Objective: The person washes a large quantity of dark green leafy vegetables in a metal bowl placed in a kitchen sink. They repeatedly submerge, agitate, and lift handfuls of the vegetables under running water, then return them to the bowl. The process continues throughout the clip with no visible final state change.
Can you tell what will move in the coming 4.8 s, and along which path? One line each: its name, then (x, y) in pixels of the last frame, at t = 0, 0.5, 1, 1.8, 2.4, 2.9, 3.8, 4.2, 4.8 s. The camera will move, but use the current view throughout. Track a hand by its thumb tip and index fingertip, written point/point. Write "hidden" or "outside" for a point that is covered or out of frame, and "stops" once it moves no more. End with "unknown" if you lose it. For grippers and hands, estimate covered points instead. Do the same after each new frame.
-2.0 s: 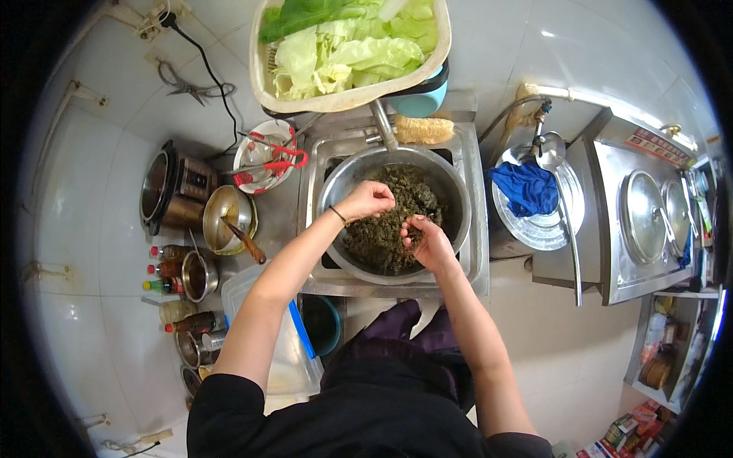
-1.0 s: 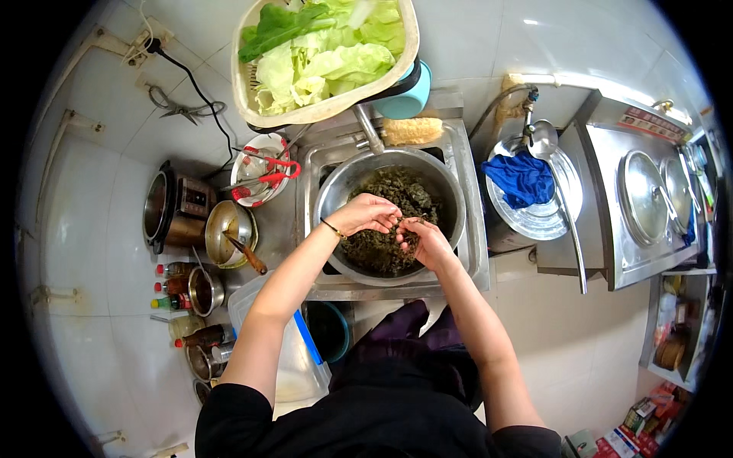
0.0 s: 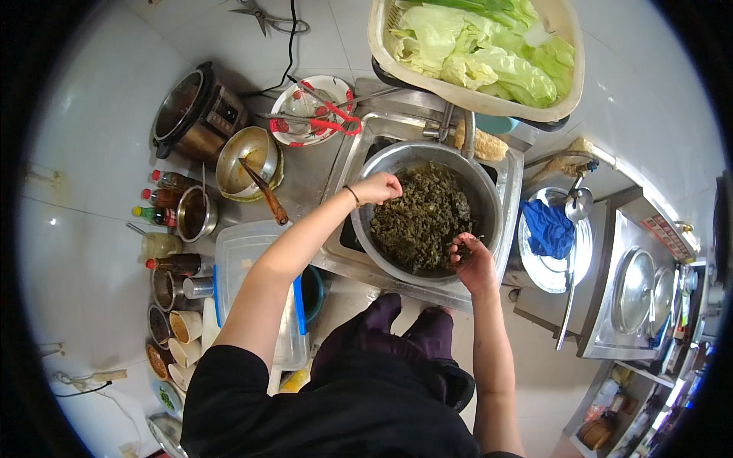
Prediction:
handful of dark green vegetable scraps: (463, 252) (455, 249) (449, 249) (444, 252) stops
left hand: (398, 195)/(399, 196) (407, 196)/(408, 200) (389, 207)/(393, 204) (396, 191)/(400, 191) (388, 206)/(386, 204) (382, 193)/(383, 195) (376, 201)/(374, 201) (389, 196)/(386, 195) (404, 196)/(407, 196)
right hand: (469, 240)/(464, 235) (459, 237)/(455, 233) (454, 237)/(449, 233) (450, 239)/(444, 236) (450, 241)/(445, 236) (448, 240)/(442, 237) (450, 241)/(447, 238) (451, 240)/(446, 237) (446, 239)/(441, 236)

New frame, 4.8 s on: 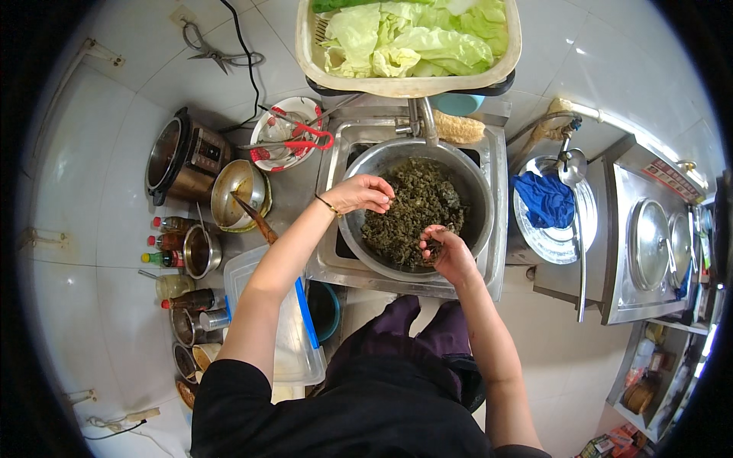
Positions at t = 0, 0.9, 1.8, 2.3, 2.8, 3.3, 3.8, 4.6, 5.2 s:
handful of dark green vegetable scraps: (433, 247) (431, 248) (428, 248) (430, 249) (419, 248) (412, 244) (431, 255) (437, 263) (435, 262)
left hand: (387, 197)/(390, 197) (390, 200)/(385, 202) (394, 214)/(390, 214) (392, 209)/(391, 210) (390, 208)/(390, 210) (397, 220)/(400, 222) (383, 204)/(382, 205) (379, 226)/(376, 225) (375, 205)/(375, 203)
right hand: (436, 231)/(430, 229) (434, 232)/(428, 231) (430, 233)/(424, 231) (432, 234)/(426, 232) (421, 234)/(415, 232) (413, 225)/(409, 225) (429, 234)/(426, 235) (436, 243)/(436, 244) unknown

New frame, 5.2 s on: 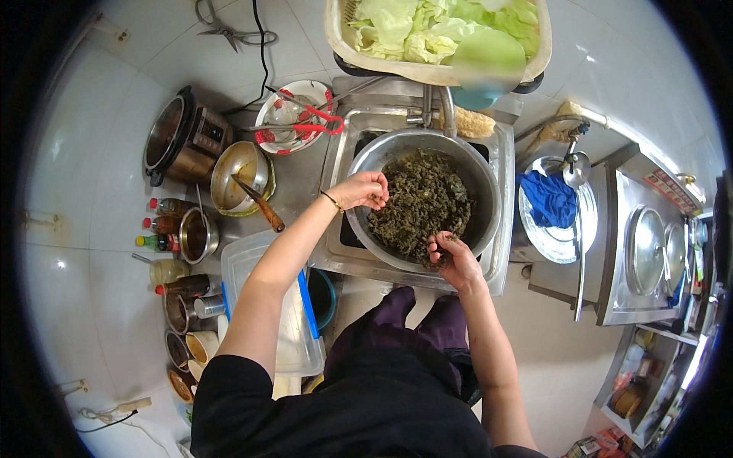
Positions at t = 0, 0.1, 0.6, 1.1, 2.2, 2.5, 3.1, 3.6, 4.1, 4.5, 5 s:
handful of dark green vegetable scraps: (442, 254) (442, 254) (442, 254) (441, 255) (442, 256) (443, 256) (426, 238) (427, 308) (436, 312) (429, 263) hidden
left hand: (383, 193)/(384, 192) (384, 189)/(385, 188) (400, 209)/(400, 207) (396, 212)/(399, 208) (390, 181)/(394, 189) (380, 167)/(379, 181) (401, 190)/(402, 209) (404, 277)/(413, 293) (400, 295)/(405, 296) (400, 254)/(402, 252) (403, 242)/(406, 238)

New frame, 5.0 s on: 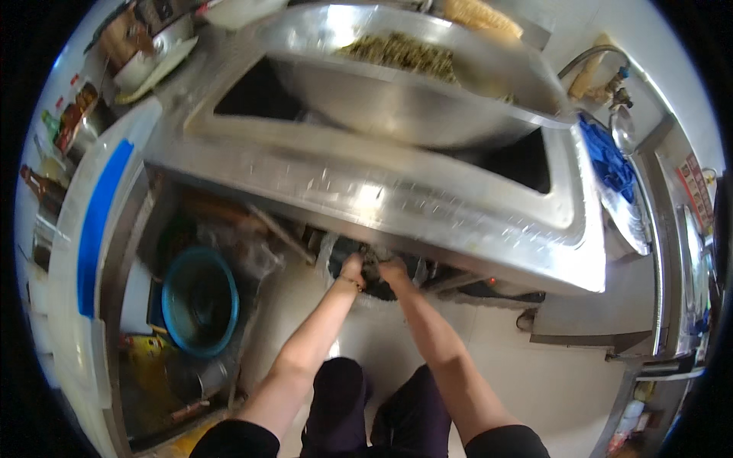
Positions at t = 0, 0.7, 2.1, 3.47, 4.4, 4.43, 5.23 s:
left hand: (352, 244)/(358, 239) (268, 324)/(339, 316) (217, 8)/(214, 14) (371, 33)/(367, 51) (406, 147)/(398, 115) (404, 148)/(398, 117) (371, 111)/(382, 101)
right hand: (381, 243)/(386, 230) (527, 296)/(463, 288) (425, 112)/(410, 100) (434, 66)/(444, 61) (525, 103)/(521, 106) (517, 98)/(515, 102) (433, 109)/(430, 88)

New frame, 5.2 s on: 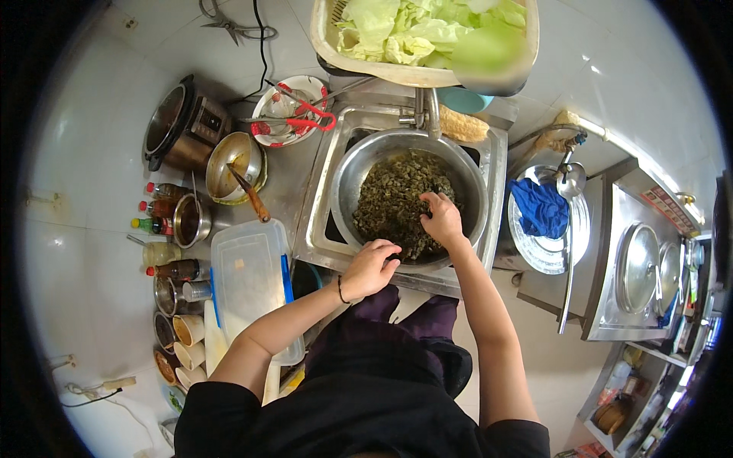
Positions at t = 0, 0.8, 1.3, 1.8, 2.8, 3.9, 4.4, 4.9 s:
left hand: (396, 263)/(399, 250) (403, 187)/(405, 184) (423, 197)/(422, 197) (389, 230)/(392, 204) (385, 239)/(388, 224) (402, 200)/(408, 201) (420, 198)/(421, 193) (397, 201)/(382, 183)
right hand: (424, 215)/(424, 200) (445, 215)/(443, 210) (432, 198)/(431, 198) (466, 199)/(462, 197) (407, 222)/(411, 217) (444, 203)/(444, 205) (443, 209)/(441, 207) (446, 221)/(443, 219)

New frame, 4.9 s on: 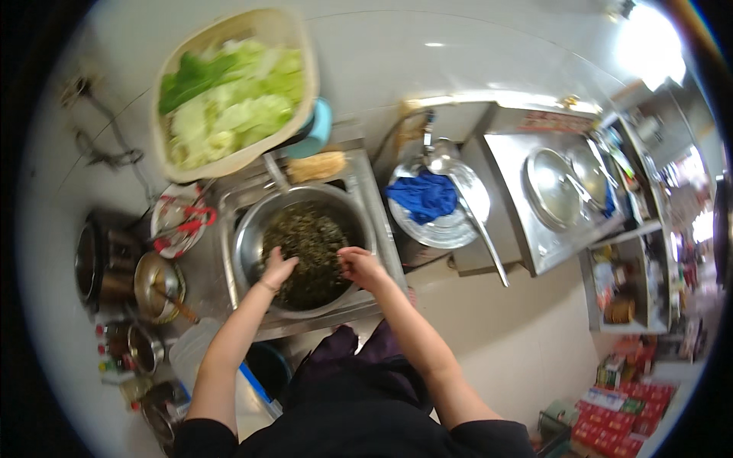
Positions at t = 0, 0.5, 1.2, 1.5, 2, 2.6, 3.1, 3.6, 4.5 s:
left hand: (297, 257)/(279, 248) (333, 260)/(325, 240) (264, 254)/(263, 253) (273, 250)/(273, 249) (292, 244)/(294, 243) (303, 232)/(306, 222) (288, 215)/(290, 210) (309, 279)/(296, 257) (285, 259)/(287, 247)
right hand: (342, 254)/(339, 253) (354, 252)/(350, 251) (352, 254)/(348, 254) (340, 257)/(336, 257) (314, 242)/(312, 243) (352, 253)/(351, 256) stops

